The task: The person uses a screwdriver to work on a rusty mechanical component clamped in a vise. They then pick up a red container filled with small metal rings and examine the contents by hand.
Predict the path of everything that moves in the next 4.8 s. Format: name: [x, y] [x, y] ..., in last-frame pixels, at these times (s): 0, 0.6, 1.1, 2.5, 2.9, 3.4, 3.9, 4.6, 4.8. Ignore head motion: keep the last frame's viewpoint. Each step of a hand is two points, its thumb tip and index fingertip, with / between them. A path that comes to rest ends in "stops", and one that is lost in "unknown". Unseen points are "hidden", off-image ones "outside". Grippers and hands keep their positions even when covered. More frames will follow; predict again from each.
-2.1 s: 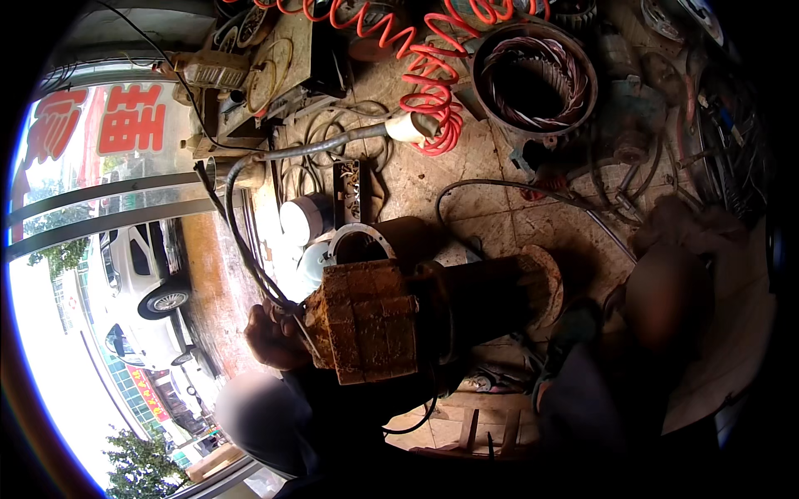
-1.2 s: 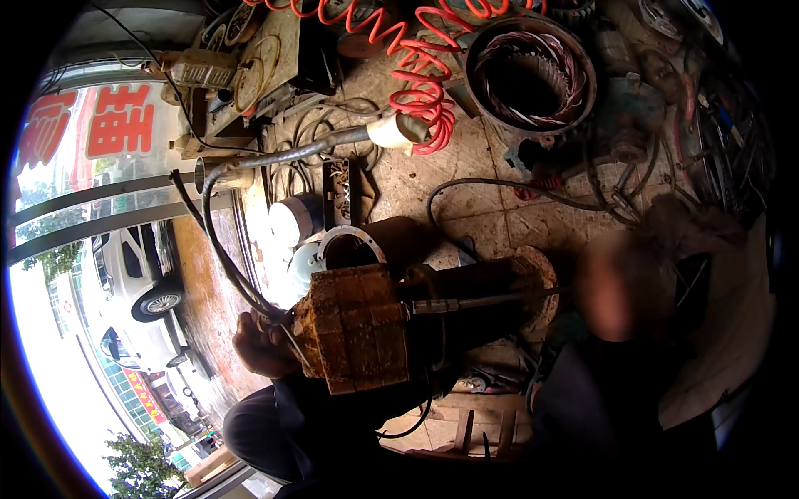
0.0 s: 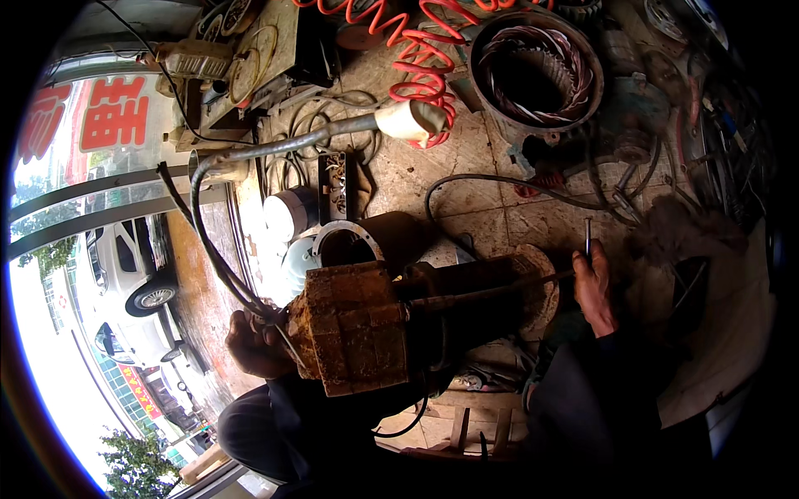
T-handle socket wrench: [506, 289] [501, 290] [504, 287] [504, 291] [505, 289] [505, 283] [503, 280] [557, 254] [577, 252]
left hand: [226, 331]/[243, 329] [226, 334]/[244, 326] [234, 315]/[249, 316] [230, 315]/[244, 316] [231, 315]/[247, 312] [227, 323]/[240, 326] [227, 320]/[240, 323] [230, 314]/[247, 315] [225, 317]/[241, 314]
right hand: [579, 252]/[583, 245] [568, 255]/[580, 268] [568, 248]/[574, 259] [598, 274]/[574, 260] [600, 263]/[582, 272] [583, 234]/[578, 262] [571, 234]/[567, 250] [631, 241]/[620, 256] [640, 256]/[632, 262]

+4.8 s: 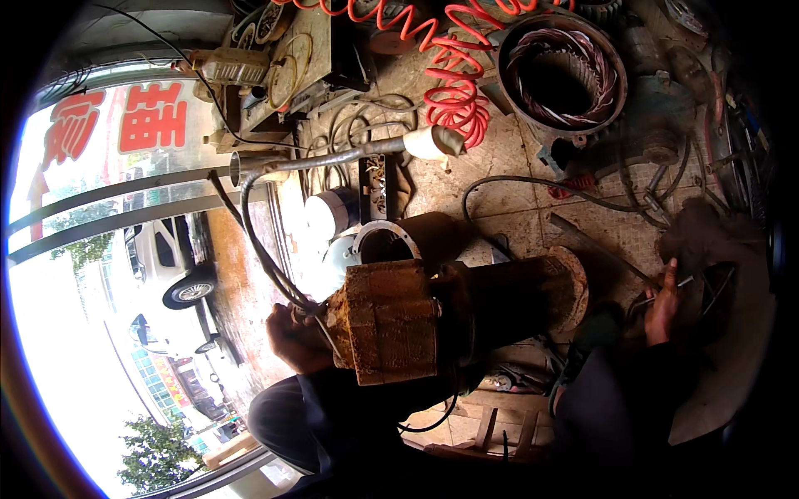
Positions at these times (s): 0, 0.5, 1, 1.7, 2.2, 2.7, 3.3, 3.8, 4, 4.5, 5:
T-handle socket wrench: [612, 256] [607, 237] [608, 241] [607, 242] [607, 239] [606, 240] [605, 236] [606, 239] [606, 238] [627, 238] [619, 211]
rusty submersible pump: [433, 314] [425, 314] [424, 313] [406, 316] [397, 318] [401, 317] [399, 322] [416, 319] [415, 321] [434, 308] [451, 298]
left hand: [267, 307]/[283, 305] [268, 308]/[281, 306] [263, 310]/[277, 305] [254, 309]/[270, 305] [270, 311]/[261, 302] [286, 308]/[268, 302] [263, 314]/[257, 307] [262, 311]/[273, 308] [264, 316]/[272, 310] [276, 308]/[290, 305] [327, 275]/[334, 280]

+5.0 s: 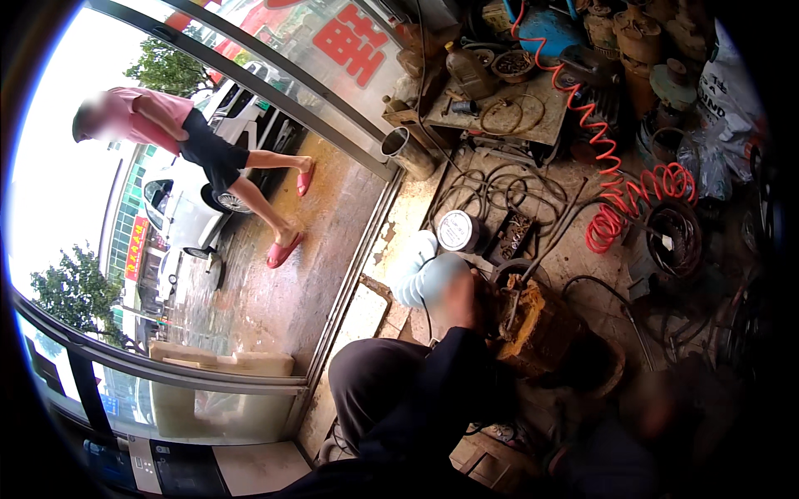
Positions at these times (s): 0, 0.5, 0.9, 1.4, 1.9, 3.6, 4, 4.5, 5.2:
T-handle socket wrench: [642, 343] [615, 363] [587, 380] [590, 362] [592, 360] [579, 359] [608, 359] [620, 378] [621, 377]
rusty submersible pump: [549, 334] [543, 337] [540, 338] [544, 337] [546, 338] [516, 342] [524, 344] [523, 342] [507, 340]
left hand: [466, 274]/[467, 280] [452, 269]/[455, 277] [451, 269]/[457, 272] [452, 266]/[460, 274] [451, 270]/[454, 284] [418, 267]/[428, 269] [425, 268]/[434, 274] [425, 269]/[433, 273] [410, 266]/[425, 267]
right hand: [668, 389]/[662, 389] [654, 411]/[645, 416] [650, 375]/[640, 384] [646, 367]/[635, 381] [638, 355]/[632, 369] [632, 362]/[629, 373] [648, 363]/[646, 376] [659, 393]/[651, 400] [656, 394]/[648, 401]

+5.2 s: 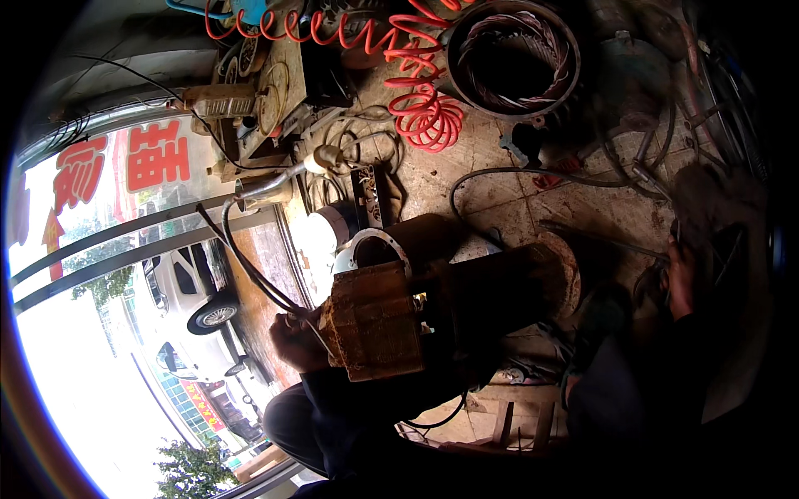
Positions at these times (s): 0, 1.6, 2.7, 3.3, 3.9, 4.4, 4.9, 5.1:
T-handle socket wrench: [614, 242] [534, 284] [529, 281] [529, 277] [542, 278] stops
left hand: [269, 324]/[281, 315] [273, 322]/[287, 317] [272, 324]/[286, 316] [281, 321]/[293, 317] [284, 316]/[296, 324] [284, 316]/[294, 323] [284, 318]/[298, 314] [279, 319]/[295, 312]
right hand: [673, 238]/[668, 251] [674, 229]/[672, 244] [594, 234]/[601, 250] [590, 224]/[596, 240] [620, 220]/[613, 240] [612, 272]/[610, 258] [620, 262]/[618, 251] [623, 254]/[621, 241]

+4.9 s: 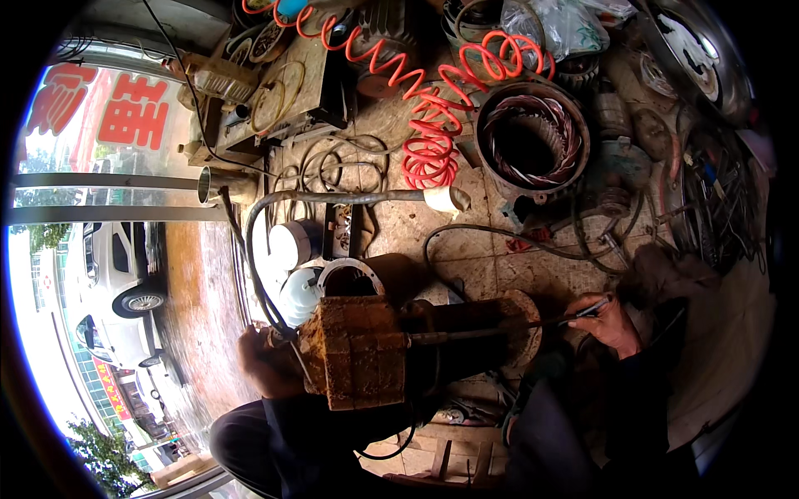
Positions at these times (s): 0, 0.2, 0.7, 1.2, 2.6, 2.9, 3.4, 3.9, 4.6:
right hand: [574, 322]/[573, 312] [577, 315]/[577, 305] [575, 316]/[568, 304] [564, 318]/[564, 311] [575, 317]/[566, 293] [564, 306]/[562, 295] [573, 311]/[567, 289] [579, 310]/[571, 305] [579, 313]/[573, 313]

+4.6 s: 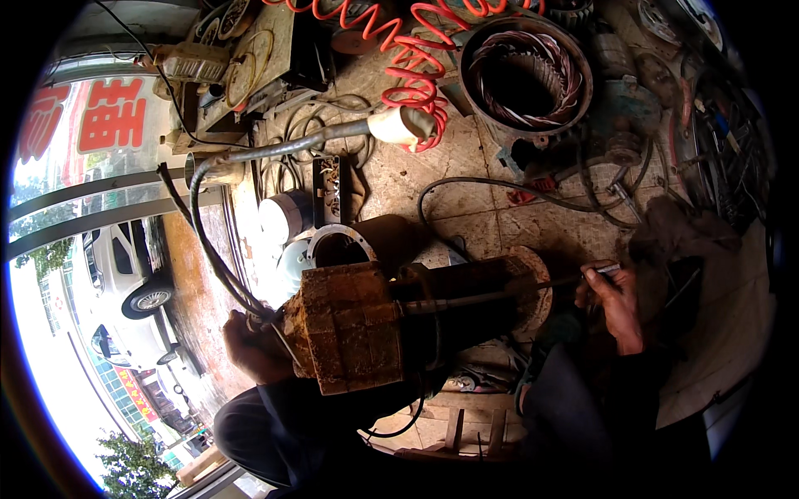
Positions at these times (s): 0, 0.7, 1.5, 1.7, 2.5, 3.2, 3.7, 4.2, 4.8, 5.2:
T-handle socket wrench: [502, 293] [559, 220] [556, 208] stops
right hand: [591, 271]/[584, 271] [617, 252]/[614, 266] [420, 318]/[411, 298] [416, 318]/[412, 301] [417, 317]/[414, 303] [408, 319]/[405, 302] [421, 314]/[418, 304] [405, 319]/[401, 304] [409, 313]/[408, 299] [419, 310]/[418, 302]

